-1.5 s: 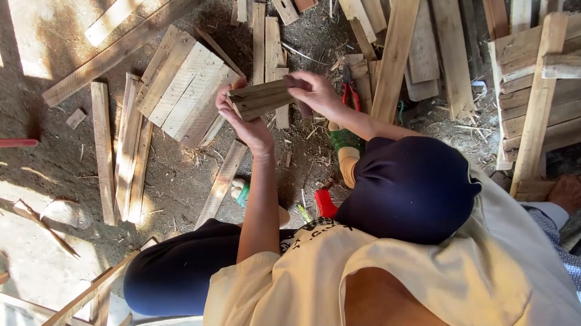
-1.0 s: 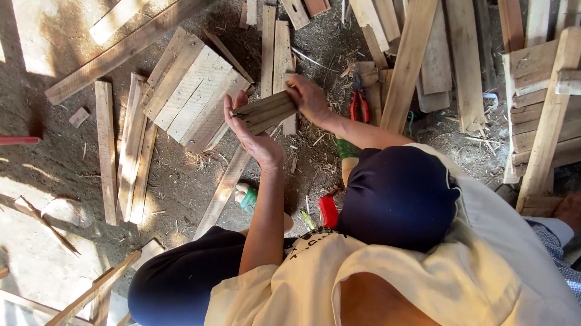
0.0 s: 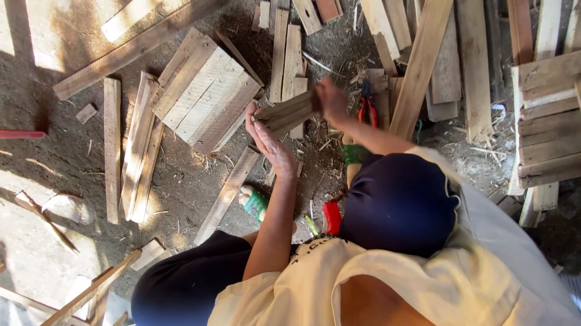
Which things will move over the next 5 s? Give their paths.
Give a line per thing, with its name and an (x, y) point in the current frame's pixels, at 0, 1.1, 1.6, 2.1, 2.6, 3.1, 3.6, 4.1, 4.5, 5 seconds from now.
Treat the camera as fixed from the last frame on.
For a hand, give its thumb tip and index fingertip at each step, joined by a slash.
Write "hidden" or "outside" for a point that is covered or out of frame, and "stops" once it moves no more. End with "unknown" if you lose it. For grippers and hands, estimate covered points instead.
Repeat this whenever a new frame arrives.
short wide wooden plank: (289, 114) (283, 117) (279, 112) (301, 104) (298, 115) (299, 117) (287, 121) (297, 113) (288, 120) (287, 120)
folded reddish-brown sandpaper: (317, 100) (310, 99) (285, 93) (334, 78) (310, 95) (283, 102) (297, 101) (334, 95) (275, 100) (275, 106)
left hand: (256, 122)/(251, 103) (259, 121)/(259, 107) (268, 106)/(261, 90) (270, 124)/(275, 117) (283, 134)/(281, 124) (294, 124)/(291, 105) (263, 115)/(247, 94) (260, 118)/(239, 99) (266, 114)/(243, 96) (272, 112)/(259, 94)
right hand: (314, 84)/(315, 90) (302, 93)/(304, 96) (288, 91)/(282, 85) (333, 74)/(334, 72) (309, 94)/(310, 89) (278, 105)/(278, 101) (292, 100)/(295, 97) (336, 90)/(338, 92) (277, 104)/(282, 108) (276, 108)/(280, 109)

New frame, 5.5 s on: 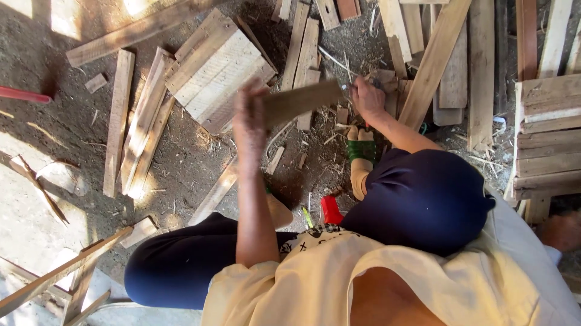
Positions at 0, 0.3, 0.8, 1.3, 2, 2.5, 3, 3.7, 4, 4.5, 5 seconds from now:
short wide wooden plank: (300, 100) (211, 60) (237, 44) (259, 40) (296, 67) (307, 73) (306, 98) (330, 112) stops
folded reddish-brown sandpaper: (350, 91) (353, 78) (358, 53) (364, 20) (388, 45) (390, 61) (379, 88) hidden hidden hidden hidden
pair of short narrow wooden slats: (301, 51) (301, 51) (301, 51) outside (360, 10) stops
left hand: (259, 98)/(257, 77) (159, 104)/(143, 85) (165, 108)/(156, 94) (185, 102)/(168, 84) (211, 96)/(203, 79) (221, 96)/(212, 77) (234, 120)/(242, 122) (330, 117)/(330, 108) (331, 117)/(335, 115) (331, 116)/(331, 108) (329, 117)/(326, 108)
right hand: (355, 87)/(357, 85) (302, 112)/(287, 107) (285, 96)/(289, 100) (357, 3)/outside (380, 14)/(378, 18) (377, 33)/(386, 33) (372, 53)/(364, 59) (338, 76)/(320, 60) (313, 97)/(311, 91) (335, 79)/(325, 70) (314, 104)/(313, 97)

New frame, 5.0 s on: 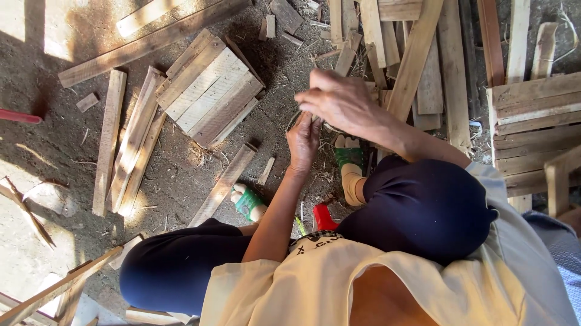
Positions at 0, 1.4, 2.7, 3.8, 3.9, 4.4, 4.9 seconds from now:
short wide wooden plank: (323, 114) (322, 118) (305, 142) (300, 134) (303, 134) (257, 118) (184, 109)
folded reddish-brown sandpaper: hidden (346, 120) (303, 98) (302, 95) (303, 97) (320, 78) (328, 105)
left hand: (321, 117)/(317, 109) (318, 124)/(312, 119) (262, 110)/(298, 96) (279, 110)/(295, 92) (279, 110)/(298, 93) (219, 123)/(243, 100) (155, 163)/(162, 156)
right hand: (306, 104)/(305, 98) (316, 107)/(311, 96) (290, 80)/(294, 75) (298, 80)/(298, 78) (295, 79)/(297, 77) (304, 66)/(303, 66) (308, 93)/(302, 87)

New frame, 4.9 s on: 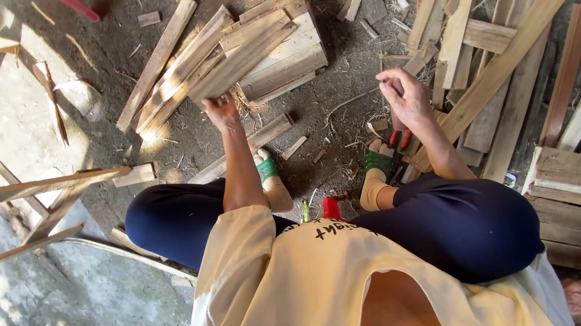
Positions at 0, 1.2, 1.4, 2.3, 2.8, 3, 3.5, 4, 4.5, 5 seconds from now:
short wide wooden plank: (243, 57) (251, 67) (252, 60) (256, 74) (260, 75) (266, 76) (267, 66) (271, 75) (270, 68) (270, 70)
folded reddish-brown sandpaper: (396, 104) (511, 168) (471, 153) (448, 149) (399, 141) (293, 77) hidden hidden hidden (270, 9)
left hand: (196, 98)/(205, 94) (225, 129)/(213, 89) (221, 111)/(219, 108) (238, 121)/(247, 119) (242, 122)/(248, 120) (260, 125)/(258, 120) (260, 128)/(258, 125) (261, 131)/(263, 124) stops
right hand: (381, 85)/(378, 77) (500, 132)/(486, 114) (451, 132)/(441, 115) (420, 139)/(406, 116) (379, 113)/(360, 95) (289, 85)/(273, 61) (263, 123)/(250, 115) (245, 67)/(255, 72) (247, 104)/(248, 102) (272, 10)/outside

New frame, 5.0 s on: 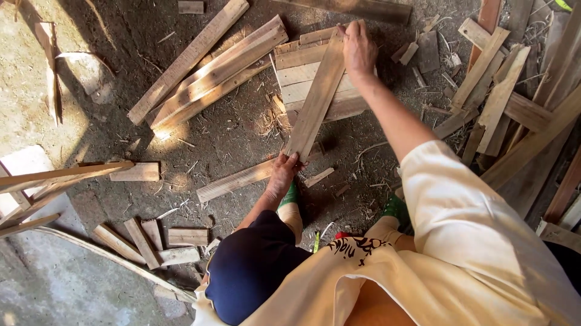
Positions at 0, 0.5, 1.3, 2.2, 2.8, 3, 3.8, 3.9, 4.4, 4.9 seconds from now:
short wide wooden plank: (320, 92) (317, 90) (324, 75) (321, 80) (216, 140) (223, 139) (221, 147) stops
folded reddish-brown sandpaper: (341, 31) hidden hidden hidden (340, 128) (336, 137) (342, 138) (341, 139) stops
pair of long narrow wooden slats: (257, 173) (257, 173) (257, 173) (257, 173) (257, 173) (257, 173) (259, 170) (249, 183) (228, 117) (251, 98)
left hand: (294, 154)/(299, 148) (287, 150)/(291, 146) (285, 146)/(295, 144) (303, 121)/(308, 128) (174, 188)/(178, 186) (185, 177)/(175, 175) (251, 190)/(243, 177) (245, 200)/(236, 186) (223, 131)/(238, 136) (250, 106)/(257, 102)
right hand: (343, 32)/(354, 23) (302, 101)/(305, 103) (325, 78)/(327, 83) (336, 92)/(336, 100) (343, 131)/(342, 128) (339, 137)/(338, 132) (342, 141)/(341, 137) (342, 141)/(341, 136) (337, 144)/(335, 141) (338, 145)/(337, 146)

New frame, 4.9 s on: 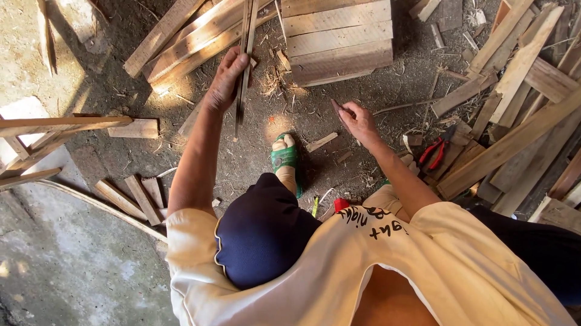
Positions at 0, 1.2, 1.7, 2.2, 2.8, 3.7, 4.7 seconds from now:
folded reddish-brown sandpaper: (340, 109) (306, 144) (308, 124) (314, 145) (340, 105) (349, 106) (293, 48)
pair of long narrow wooden slats: (247, 50) (249, 72) (236, 58) (236, 58) (293, 62) (317, 55) (303, 54)
left hand: (246, 59)/(254, 57) (265, 81)/(257, 76) (233, 62)/(245, 39) (227, 62)/(247, 36) (293, 90)/(291, 75) (282, 77)/(276, 60) (250, 121)/(249, 123)
right hand: (339, 113)/(338, 114) (297, 168)/(304, 159) (296, 135)/(293, 126) (315, 145)/(317, 141) (330, 109)/(328, 105) (351, 90)/(344, 81) (283, 41)/(293, 46)

